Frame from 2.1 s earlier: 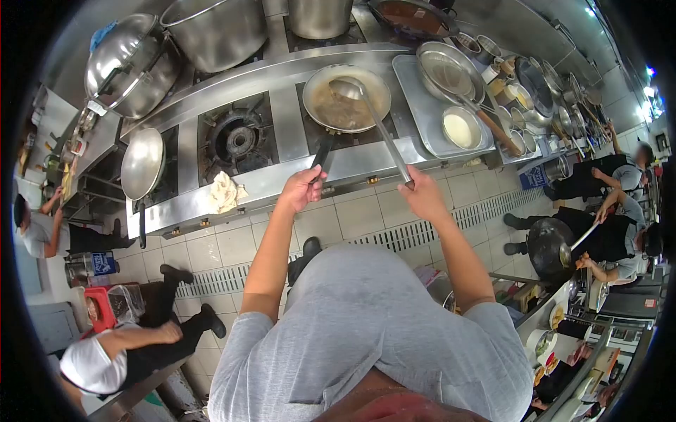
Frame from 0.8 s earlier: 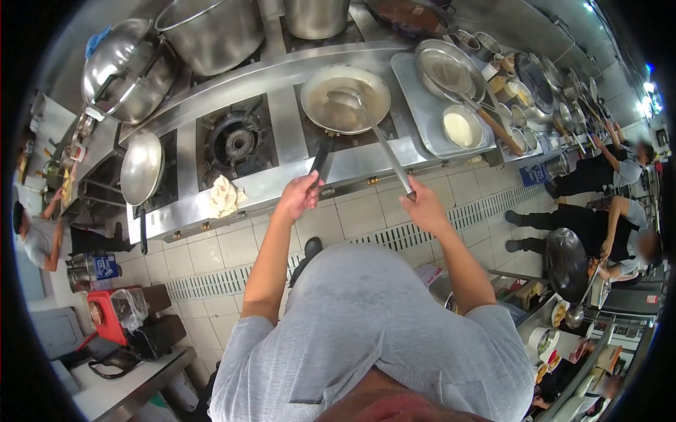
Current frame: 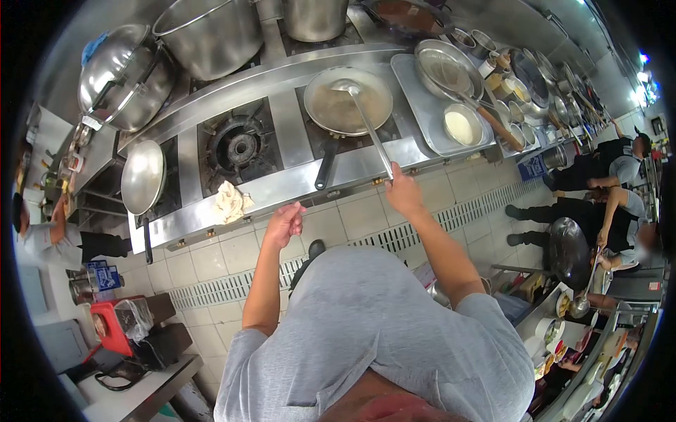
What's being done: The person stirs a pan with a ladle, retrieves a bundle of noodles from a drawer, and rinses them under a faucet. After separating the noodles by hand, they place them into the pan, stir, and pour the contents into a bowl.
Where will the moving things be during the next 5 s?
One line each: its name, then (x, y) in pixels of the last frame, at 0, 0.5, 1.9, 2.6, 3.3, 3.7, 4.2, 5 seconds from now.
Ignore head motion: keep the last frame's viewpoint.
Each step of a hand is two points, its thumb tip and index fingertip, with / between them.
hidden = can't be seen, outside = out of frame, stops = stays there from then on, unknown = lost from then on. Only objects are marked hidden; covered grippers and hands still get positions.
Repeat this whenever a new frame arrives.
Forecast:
left hand: (297, 203)/(303, 211) (297, 217)/(298, 225) (294, 303)/(295, 305) (294, 296)/(295, 299) (275, 257)/(274, 261) (266, 272)/(266, 275) (276, 266)/(276, 270) (274, 269)/(275, 273)
right hand: (389, 184)/(396, 164) (393, 206)/(412, 183) (408, 313)/(412, 308) (410, 315)/(413, 313) (380, 199)/(395, 170) (386, 173)/(389, 174) (402, 175)/(403, 176) (402, 194)/(401, 175)

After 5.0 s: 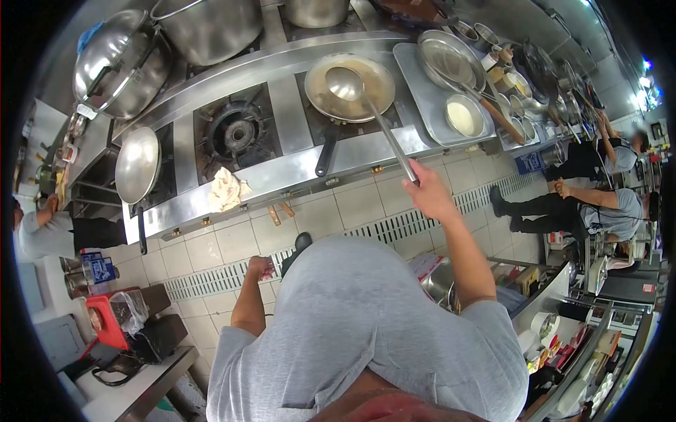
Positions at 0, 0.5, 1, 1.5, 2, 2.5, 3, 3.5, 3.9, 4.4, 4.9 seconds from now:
long steel ladle with wooden handle: (378, 118) (374, 123) (388, 108) (380, 117) (389, 117) (385, 118) (381, 124) (392, 104) (382, 118) (385, 113) (388, 116)
right hand: (406, 182)/(405, 163) (403, 184)/(409, 163) (408, 161)/(413, 148) (407, 168)/(404, 165) (423, 183)/(417, 162) (415, 185)/(414, 166) (409, 186)/(415, 164) (409, 158)/(416, 135) (398, 151)/(398, 152) (404, 156)/(402, 152) (409, 159)/(406, 159)

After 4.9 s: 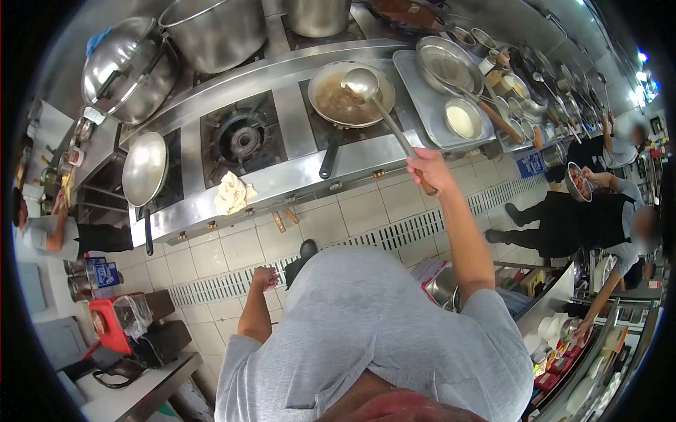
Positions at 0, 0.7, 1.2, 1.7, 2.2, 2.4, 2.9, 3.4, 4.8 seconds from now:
long steel ladle with wooden handle: (388, 119) (392, 117) (389, 111) (368, 118) (374, 136) stops
left hand: (275, 269)/(276, 272) (274, 268)/(275, 271) (274, 266)/(275, 270) (274, 261)/(274, 267) (273, 248)/(271, 251) (284, 243)/(282, 245) (319, 259)/(318, 262) (340, 278)/(337, 281) (332, 306)/(330, 309)
right hand: (409, 159)/(406, 160) (416, 169)/(413, 156) (412, 168)/(416, 146) (388, 181)/(391, 153) (396, 232)/(425, 211) (418, 278)/(440, 268) (479, 344)/(490, 345) (475, 348)/(485, 349) (473, 347)/(484, 346)

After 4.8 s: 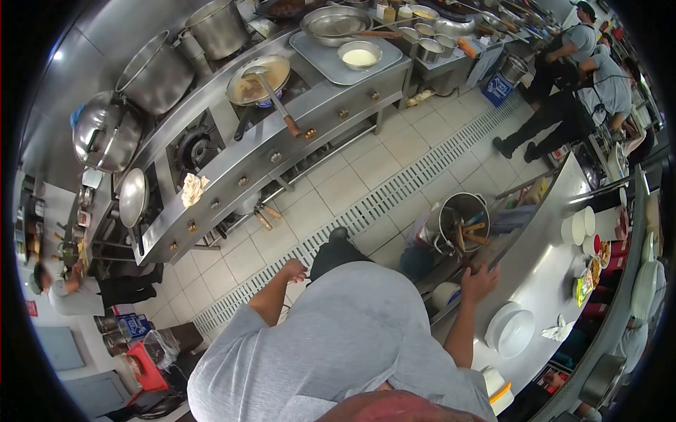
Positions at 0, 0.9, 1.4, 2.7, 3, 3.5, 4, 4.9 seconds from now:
long steel ladle with wooden handle: (274, 98) (274, 98) (274, 98) (261, 91) (267, 87) (265, 87) (262, 89) (268, 83)
left hand: (306, 269)/(306, 273) (307, 272)/(305, 276) (294, 270)/(295, 274) (249, 253)/(251, 256) (252, 253)/(255, 257) (252, 260)/(255, 264) (250, 254)/(253, 258) (251, 254)/(254, 258)
right hand: (471, 271)/(485, 265) (471, 271)/(485, 264) (358, 191)/(372, 166) (281, 119)/(284, 111) (283, 112)/(288, 104) (284, 112)/(286, 113) (284, 117)/(287, 110) (285, 111)/(291, 106)

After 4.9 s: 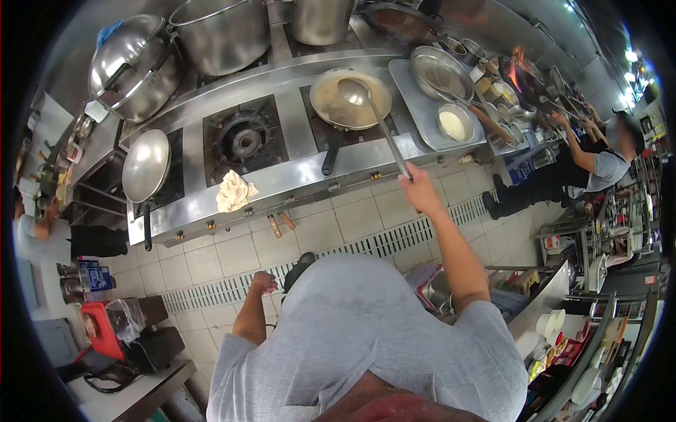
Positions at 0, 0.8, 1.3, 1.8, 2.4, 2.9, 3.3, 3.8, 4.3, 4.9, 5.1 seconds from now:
long steel ladle with wooden handle: (383, 126) (373, 131) (380, 131) (378, 137) (377, 135) (376, 135) (380, 124) (367, 123) (369, 131) (369, 140) (369, 140)
left hand: (274, 276)/(276, 280) (271, 283)/(273, 287) (271, 281)/(272, 285) (271, 282)/(273, 286) (271, 282)/(273, 286) (271, 281)/(272, 285) (271, 280)/(273, 285) (271, 285)/(273, 288) (270, 282)/(271, 285) (278, 260)/(278, 266) (298, 225)/(299, 229)
right hand: (402, 177)/(404, 170) (395, 165)/(395, 170) (407, 181)/(405, 183) (407, 191)/(404, 184) (404, 189)/(403, 179) (399, 183)/(400, 174) (399, 178)/(403, 165) (383, 171)/(388, 152) (382, 191)/(403, 167) (396, 307)/(406, 307) (397, 316)/(406, 314)

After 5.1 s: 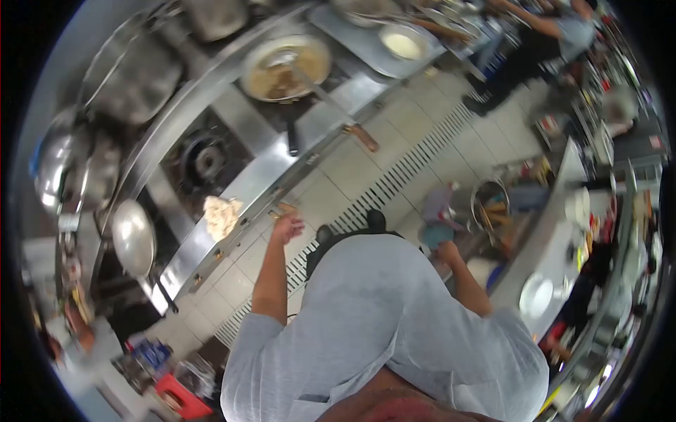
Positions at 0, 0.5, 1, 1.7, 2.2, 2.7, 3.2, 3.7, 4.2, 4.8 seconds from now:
white plastic drawer: hidden hidden hidden hidden hidden hidden hidden (399, 317) (395, 314) (387, 305)
left hand: (295, 212)/(298, 215) (308, 158)/(317, 162) (312, 156)/(317, 161) (323, 164)/(325, 172) (383, 229)/(378, 229) (392, 222)/(386, 222) (406, 256)/(404, 254) (401, 310)/(401, 309) (391, 303)/(390, 305) (375, 290)/(373, 292)
right hand: (430, 254)/(437, 248) (413, 323)/(414, 323) (439, 292)/(444, 287) (447, 302)/(448, 301) (441, 275)/(444, 277) (431, 291)/(429, 295) (388, 314)/(388, 317) (389, 328)/(394, 330) (388, 331)/(394, 331) (384, 312)/(390, 314)

